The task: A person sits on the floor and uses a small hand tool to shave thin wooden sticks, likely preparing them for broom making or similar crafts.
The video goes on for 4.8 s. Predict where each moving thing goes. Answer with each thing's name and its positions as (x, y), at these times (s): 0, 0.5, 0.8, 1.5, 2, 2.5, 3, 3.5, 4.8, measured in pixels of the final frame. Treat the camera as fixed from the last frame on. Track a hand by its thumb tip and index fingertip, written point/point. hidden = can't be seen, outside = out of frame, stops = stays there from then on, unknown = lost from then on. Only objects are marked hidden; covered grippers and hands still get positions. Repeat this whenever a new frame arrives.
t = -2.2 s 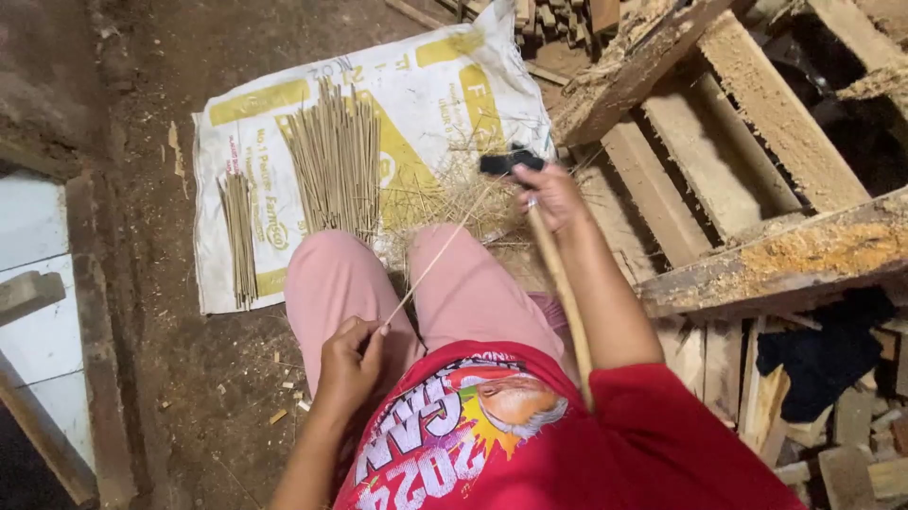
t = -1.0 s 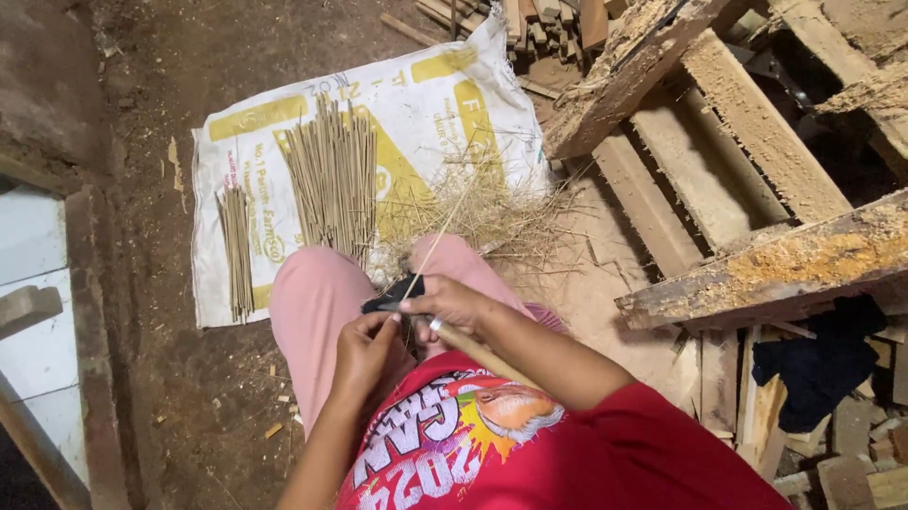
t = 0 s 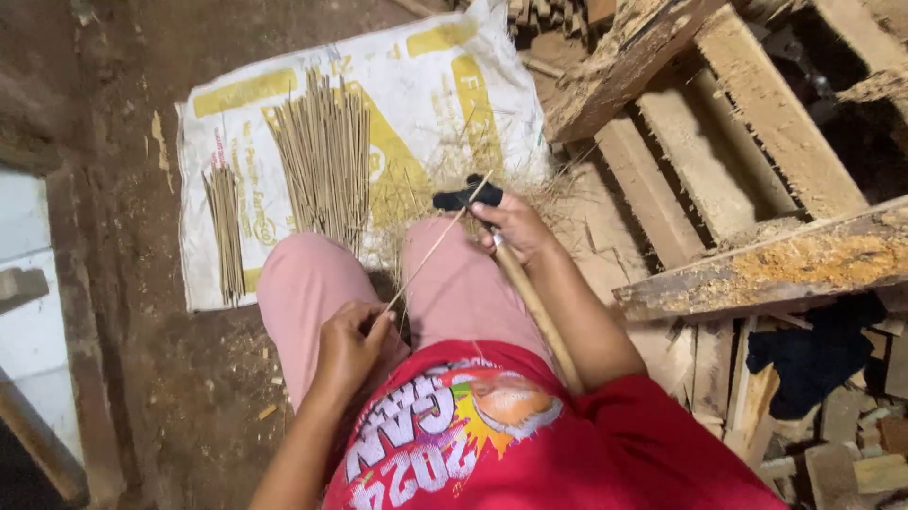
knife with long wooden handle: (528, 290) (510, 309) (524, 302) (530, 291) (552, 278) (557, 278) (536, 289) (537, 290) (503, 320)
thin bamboo stick: (430, 252) (422, 253) (427, 251) (421, 249) (426, 255) (426, 258) (429, 255) (426, 258) (395, 304)
left hand: (390, 321)/(388, 317) (386, 317)/(388, 314) (385, 315)/(385, 314) (382, 311)/(379, 310) (381, 318)/(378, 319) (378, 319)/(375, 321) (382, 311)/(380, 313) (375, 316)/(372, 320) (401, 306)/(403, 309)
right hand: (477, 205)/(479, 198) (441, 240)/(432, 225) (466, 213)/(468, 206) (478, 205)/(481, 201) (514, 172)/(517, 167) (519, 178)/(520, 172) (477, 210)/(474, 199) (484, 206)/(482, 198) (441, 252)/(441, 246)

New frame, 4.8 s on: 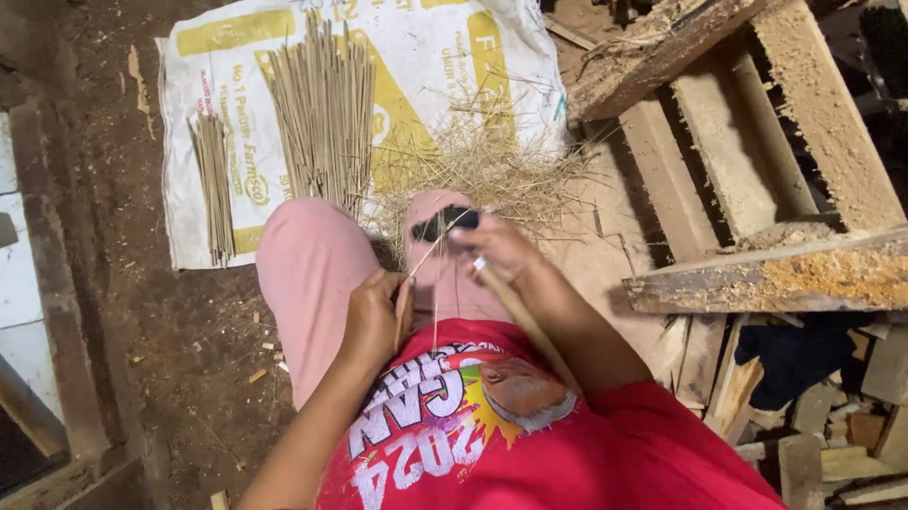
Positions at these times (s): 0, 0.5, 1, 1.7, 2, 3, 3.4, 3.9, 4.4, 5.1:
knife with long wooden handle: (515, 306) (529, 303) (576, 285) (553, 294) (520, 303) (546, 271) (534, 287) (541, 274) (529, 289) (506, 326)
thin bamboo stick: (404, 283) (416, 285) (401, 286) (195, 364) (356, 305) (408, 276) (409, 284) stops
left hand: (411, 287)/(412, 290) (425, 283)/(426, 292) (402, 287)/(410, 291) (273, 276)/(277, 269) (364, 281)/(384, 265) (396, 297)/(400, 294) (401, 301)/(406, 301) (405, 303)/(415, 294) (406, 303)/(421, 292) (407, 301)/(423, 289)
right hand: (454, 231)/(454, 223) (477, 226)/(475, 221) (550, 187)/(553, 184) (521, 190)/(504, 190) (468, 216)/(461, 204) (506, 171)/(506, 163) (477, 202)/(477, 192) (488, 178)/(487, 168) (469, 201)/(464, 194) (423, 279)/(428, 257)

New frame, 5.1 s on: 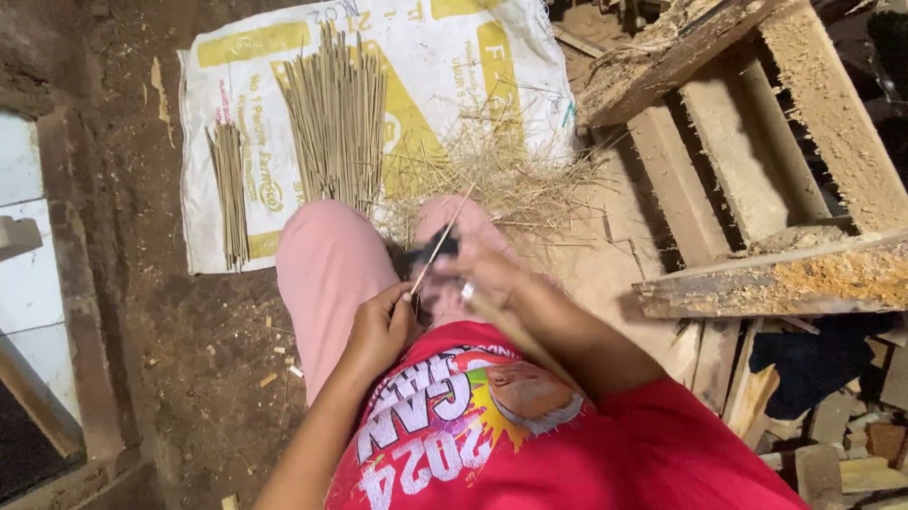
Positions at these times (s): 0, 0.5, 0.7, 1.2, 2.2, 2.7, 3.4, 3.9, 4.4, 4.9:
knife with long wooden handle: (508, 326) (500, 333) (530, 301) (526, 293) (526, 299) (508, 299) (591, 269) (423, 237) (339, 262) (335, 247)
thin bamboo stick: (416, 286) (416, 288) (411, 289) (400, 295) (373, 320) (382, 297) (325, 316) (193, 249) hidden hidden
small bundle of shaved sticks: (230, 194) (230, 194) (230, 194) (230, 194) (230, 194) (230, 194) (230, 194) (230, 194) (224, 191) (217, 177)
left hand: (409, 303)/(425, 290) (398, 307)/(422, 303) (388, 316)/(410, 306) (409, 292)/(414, 291) (406, 295)/(401, 296) (388, 299)/(389, 296) (310, 340)/(313, 336) (194, 285)/(191, 283) (242, 261)/(240, 262) (243, 237)/(234, 233)
right hand: (424, 281)/(428, 259) (429, 277)/(422, 259) (468, 223)/(464, 214) (471, 220)/(471, 208) (467, 216)/(468, 208) (433, 230)/(434, 220) (578, 153)/(574, 157) (342, 165)/(345, 161) (276, 206)/(281, 208) (268, 190)/(276, 193)

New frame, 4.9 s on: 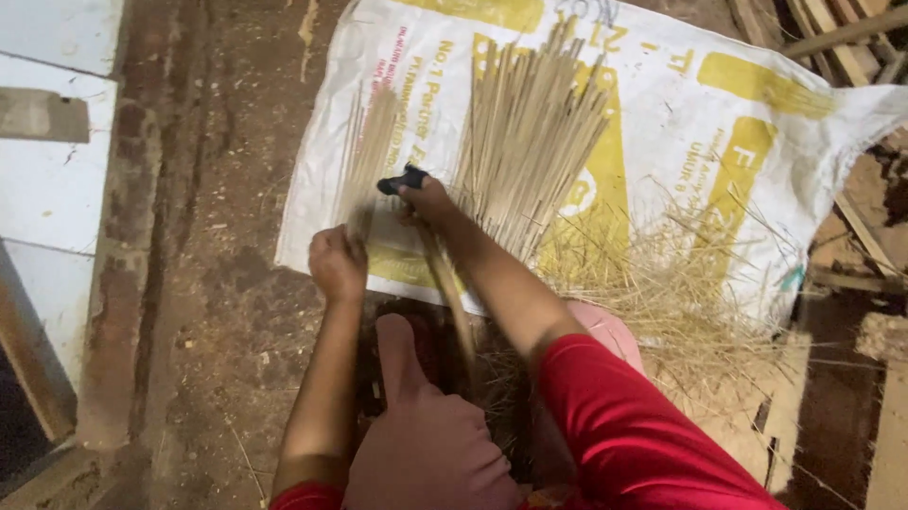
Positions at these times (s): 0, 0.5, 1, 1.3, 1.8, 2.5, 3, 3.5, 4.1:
knife with long wooden handle: (447, 283) (757, 435) (671, 443) (670, 449) (713, 488) outside outside outside outside
thin bamboo stick: hidden hidden (462, 162) (468, 163) (533, 368) (689, 507) (660, 507) (663, 475) (664, 485)
small bundle of shaved sticks: (365, 170) (357, 202) stops
left hand: (354, 238)/(345, 229) (478, 200)/(476, 210) (463, 225)/(459, 217) (457, 220)/(449, 217) (461, 453)/(472, 431) outside outside outside outside
right hand: (399, 186)/(402, 187) (761, 329)/(763, 338) (637, 348)/(643, 348) (641, 355)/(647, 353) (707, 371)/(690, 354) outside/(640, 499) (756, 448)/(760, 437) (653, 473)/(650, 412) outside/(681, 460)

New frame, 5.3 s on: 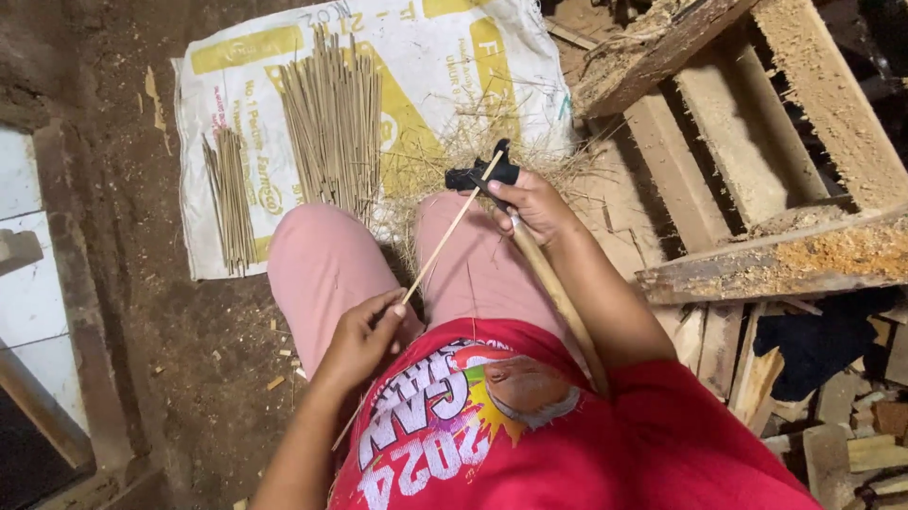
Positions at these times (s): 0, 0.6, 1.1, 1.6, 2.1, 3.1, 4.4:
knife with long wooden handle: (548, 278) (557, 250) (541, 270) (511, 301) (532, 290) (533, 281) (550, 273)
thin bamboo stick: (420, 278) (418, 271) (410, 268) (412, 258) (408, 280) (415, 264) (423, 265)
left hand: (402, 315)/(408, 297) (388, 315)/(392, 313) (387, 306)/(388, 301) (389, 296)/(389, 291) (401, 304)/(398, 293) (393, 303)/(397, 300) (406, 296)/(402, 296)
right hand: (497, 188)/(494, 180) (511, 143)/(517, 138) (474, 187)/(479, 179) (426, 229)/(417, 196) (471, 207)/(472, 202) (462, 209)/(461, 197) (505, 177)/(505, 176)

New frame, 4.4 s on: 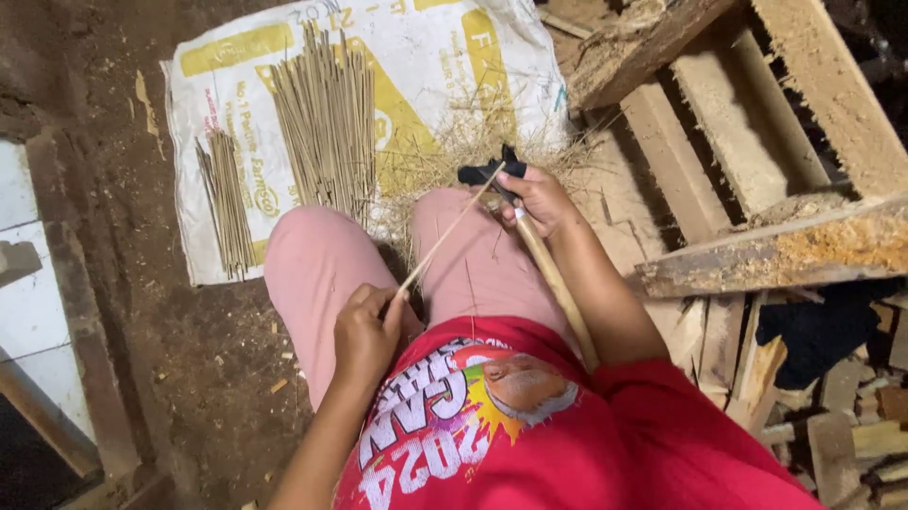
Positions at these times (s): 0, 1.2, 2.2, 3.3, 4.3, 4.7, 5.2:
knife with long wooden handle: (549, 269) (511, 302) (504, 310) (508, 302) (504, 307) (514, 299) (512, 315)
thin bamboo stick: (420, 266) (416, 258) (416, 252) (398, 265) (368, 330) (390, 312) (402, 308)
left hand: (404, 299)/(400, 298) (398, 289)/(394, 289) (397, 282)/(391, 284) (389, 275)/(389, 277) (400, 288)/(399, 282) (405, 293)/(406, 293) (411, 300)/(415, 303)
right hand: (501, 174)/(501, 173) (439, 240)/(432, 225) (429, 246)/(428, 239) (429, 236)/(423, 222) (422, 245)/(414, 233) (436, 223)/(434, 216) (429, 265)/(424, 241)

